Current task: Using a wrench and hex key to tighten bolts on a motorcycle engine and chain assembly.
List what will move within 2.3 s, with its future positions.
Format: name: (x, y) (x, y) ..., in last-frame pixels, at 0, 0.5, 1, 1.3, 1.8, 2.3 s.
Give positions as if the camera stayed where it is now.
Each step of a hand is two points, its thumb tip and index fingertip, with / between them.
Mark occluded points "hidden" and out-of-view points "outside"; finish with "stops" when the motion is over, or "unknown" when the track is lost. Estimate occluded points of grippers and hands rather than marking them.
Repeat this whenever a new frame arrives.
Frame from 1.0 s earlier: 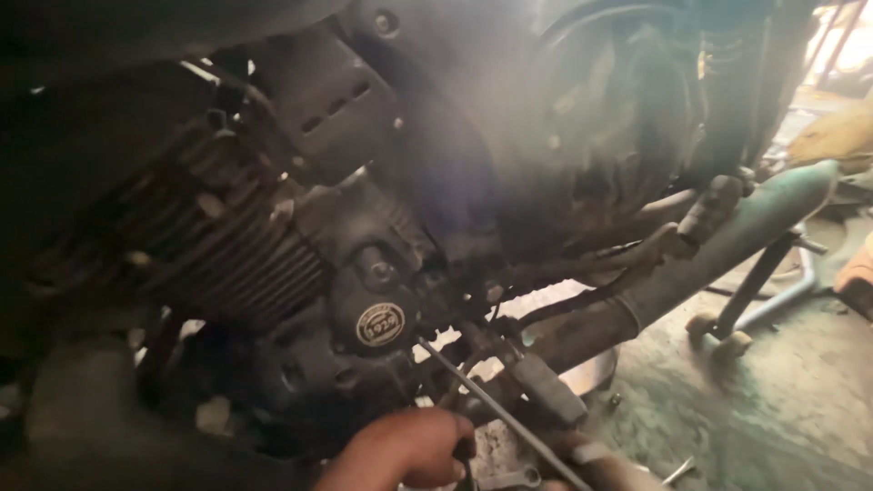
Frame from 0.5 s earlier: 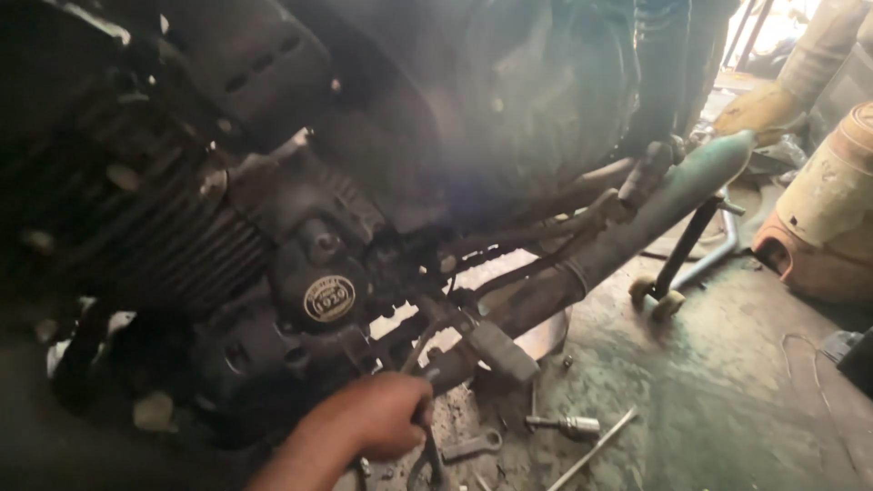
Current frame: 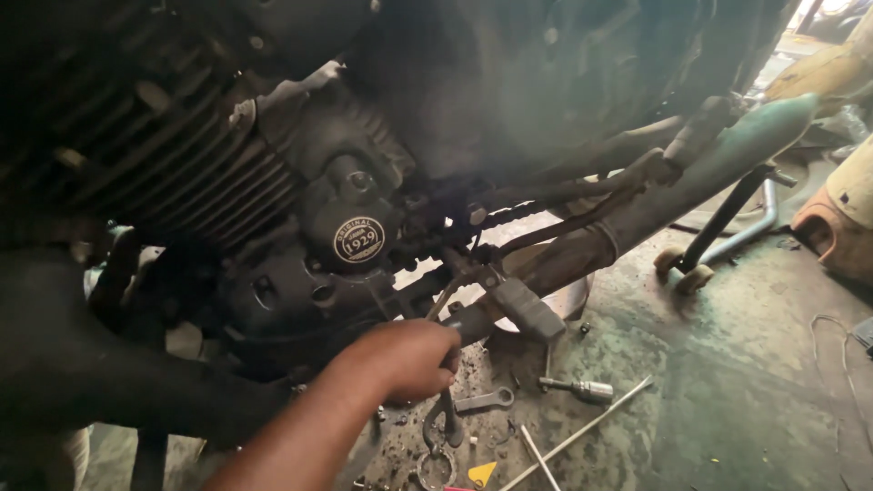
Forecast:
left hand: (444, 380)/(446, 370) (446, 286)/(445, 277) (398, 267)/(399, 261) (398, 272)/(391, 268) (402, 278)/(394, 274) (402, 277)/(398, 274)
right hand: outside/(521, 484) (505, 338)/(491, 311) (477, 280)/(464, 256) (476, 289)/(461, 250) (477, 303)/(457, 272) (465, 296)/(452, 259)

